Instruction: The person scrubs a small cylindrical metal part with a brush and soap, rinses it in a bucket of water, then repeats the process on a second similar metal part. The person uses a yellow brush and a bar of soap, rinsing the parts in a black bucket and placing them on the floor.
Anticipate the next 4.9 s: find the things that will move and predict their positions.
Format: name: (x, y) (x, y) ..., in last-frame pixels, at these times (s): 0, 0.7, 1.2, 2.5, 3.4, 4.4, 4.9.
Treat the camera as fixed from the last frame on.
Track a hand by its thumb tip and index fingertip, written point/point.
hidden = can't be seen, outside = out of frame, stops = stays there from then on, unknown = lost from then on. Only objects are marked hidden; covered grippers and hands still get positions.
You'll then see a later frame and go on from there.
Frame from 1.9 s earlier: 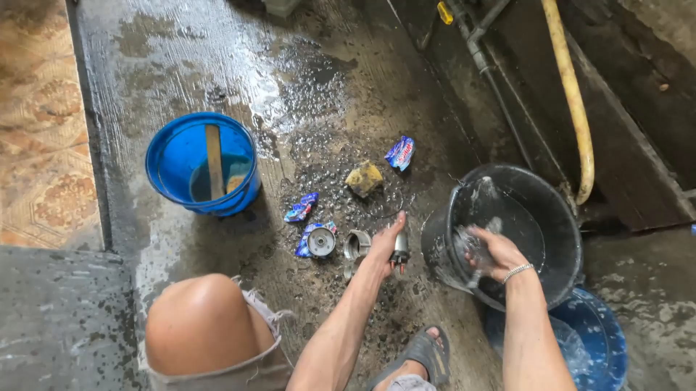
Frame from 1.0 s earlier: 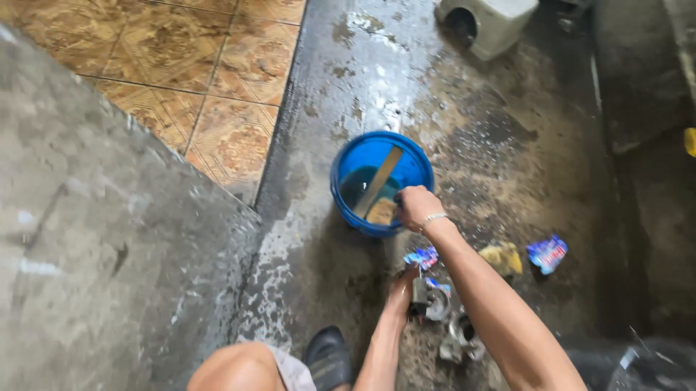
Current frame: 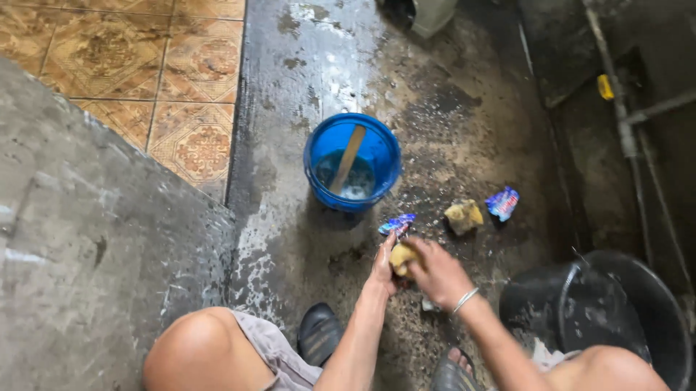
cylindrical metal solenoid: (398, 264) (417, 286) (424, 291) (407, 291) (357, 262) (356, 283) (363, 252)
wooden scrub brush: (348, 160) (348, 160) (348, 160) (348, 160) (348, 160) (344, 167) (352, 181)
yellow sponge: (403, 257) (432, 281) (431, 294) (424, 262) (364, 171) stops
left hand: (392, 227)/(412, 240) (412, 252)/(420, 269) (429, 257)/(423, 274) (392, 245)/(430, 264) (341, 235)/(354, 247) (363, 242)/(352, 261) (347, 226)/(360, 244)
right hand: (412, 264)/(406, 240) (420, 285)/(426, 272) (419, 296)/(427, 289) (421, 255)/(428, 255) (352, 162)/(329, 151) (347, 169)/(360, 168) (367, 181)/(373, 193)

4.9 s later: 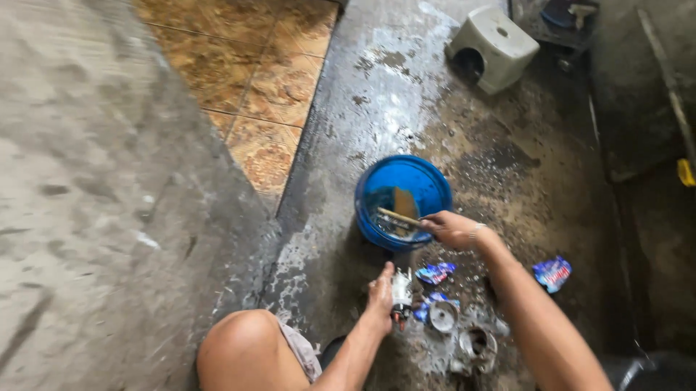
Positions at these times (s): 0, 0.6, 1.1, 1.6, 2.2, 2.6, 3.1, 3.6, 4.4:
cylindrical metal solenoid: (401, 293) (442, 355) (434, 355) (464, 370) (455, 370) (446, 372) (452, 371) (459, 354) (452, 360)
wooden scrub brush: (405, 220) (459, 334) (460, 381) (486, 380) outside (491, 365) (481, 364) (478, 365) (482, 370)
left hand: (390, 263)/(400, 284) (436, 315)/(441, 324) (430, 311)/(438, 314) (467, 334)/(471, 330) (454, 334)/(462, 329) (442, 332)/(462, 345) (456, 326)/(469, 339) (458, 320)/(472, 334) (457, 358)/(451, 319)
right hand: (419, 223)/(421, 236) (466, 369)/(467, 358) outside (512, 360)/(513, 367) (477, 372)/(490, 376) (516, 354)/(522, 359) (510, 349)/(511, 346) (508, 345)/(513, 350) (512, 351)/(517, 358)

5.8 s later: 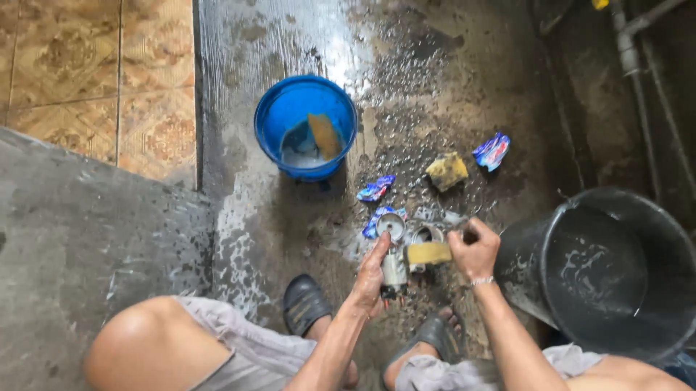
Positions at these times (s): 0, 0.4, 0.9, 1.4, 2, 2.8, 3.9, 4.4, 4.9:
wooden scrub brush: (433, 253) (389, 298) (399, 299) (392, 296) (430, 253) (432, 253) (400, 286) (397, 292) (398, 284)
left hand: (389, 233)/(400, 235) (388, 245)/(391, 237) (394, 247)/(399, 250) (392, 241)/(396, 250) (396, 237)/(394, 235) (383, 241)/(402, 249) (389, 248)/(389, 239) (388, 249)/(399, 253) (386, 250)/(384, 249)
right hand: (456, 234)/(465, 240) (414, 257)/(424, 266) (422, 254)/(427, 264) (420, 255)/(426, 264) (452, 234)/(457, 236) (456, 234)/(467, 245) (428, 249)/(433, 258) (426, 256)/(432, 264) (423, 249)/(434, 259)

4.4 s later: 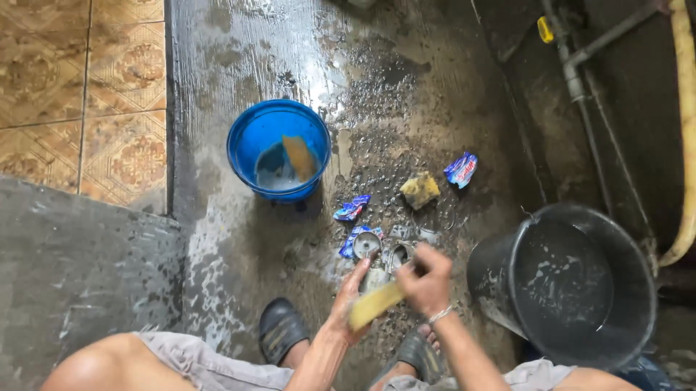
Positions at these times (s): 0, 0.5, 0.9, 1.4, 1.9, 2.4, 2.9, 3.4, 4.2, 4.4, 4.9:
wooden scrub brush: (380, 302) (380, 294) (404, 260) (411, 257) (402, 266) (398, 272) (386, 285) (381, 296) (398, 277) (375, 310) (372, 316)
left hand: (369, 260)/(380, 263) (367, 260)/(366, 259) (363, 251)/(373, 255) (359, 248)/(387, 259) (364, 254)/(371, 243) (365, 255)/(373, 247) (367, 252)/(375, 244) (372, 252)/(374, 241) (370, 250)/(376, 257) (375, 257)/(380, 255) (375, 254)/(376, 257)
right hand: (407, 264)/(412, 272) (404, 257)/(415, 266) (429, 240)/(440, 250) (436, 237)/(440, 245) (421, 241)/(425, 243) (421, 246)/(427, 250) (407, 250)/(412, 252) (404, 258)/(412, 263) (420, 248)/(427, 255) (398, 268)/(406, 275) (395, 270)/(404, 278)

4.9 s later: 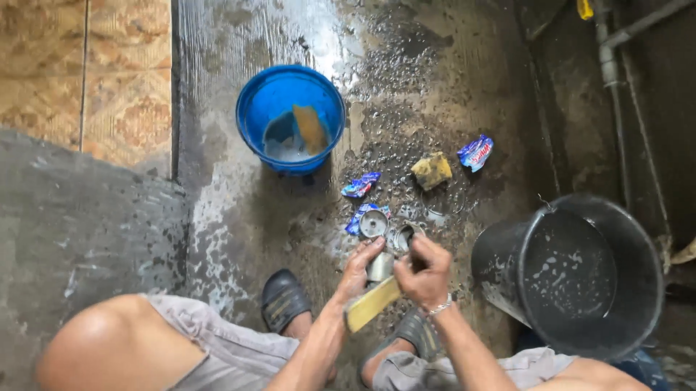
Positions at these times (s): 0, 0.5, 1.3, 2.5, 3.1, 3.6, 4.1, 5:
cylindrical metal solenoid: (381, 268) (375, 268) (375, 273) (376, 276) (377, 258) (368, 269) (380, 275) (496, 276)
wooden scrub brush: (375, 302) (372, 298) (368, 302) (400, 261) (387, 287) (422, 262) (440, 234) (410, 311)
left hand: (382, 241)/(382, 243) (387, 236)/(377, 237) (377, 241)/(379, 241) (373, 239)/(387, 242) (380, 228)/(387, 241) (367, 244)/(377, 246) (366, 224)/(390, 249) (503, 239)/(506, 263)
right hand: (401, 258)/(410, 266) (397, 258)/(406, 262) (396, 262)/(406, 270) (425, 238)/(429, 245) (427, 247)/(429, 260) (453, 238)/(458, 248) (469, 239)/(471, 246) (557, 280)/(552, 280)

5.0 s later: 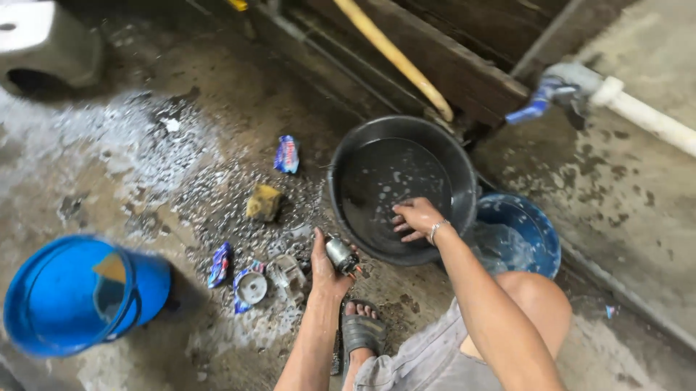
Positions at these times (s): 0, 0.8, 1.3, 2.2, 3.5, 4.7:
cylindrical metal solenoid: (339, 255) (317, 239) (316, 232) (306, 245) (272, 253) (101, 387)
left hand: (316, 226)/(339, 237) (290, 220)/(313, 227) (291, 221)/(320, 221) (264, 229)/(305, 225) (242, 235)/(275, 234) (121, 386)/outside
right hand: (393, 207)/(401, 205) (399, 195)/(411, 196) (356, 194)/(361, 194) (395, 208)/(405, 207) (264, 264)/(285, 236) (257, 296)/(248, 276)

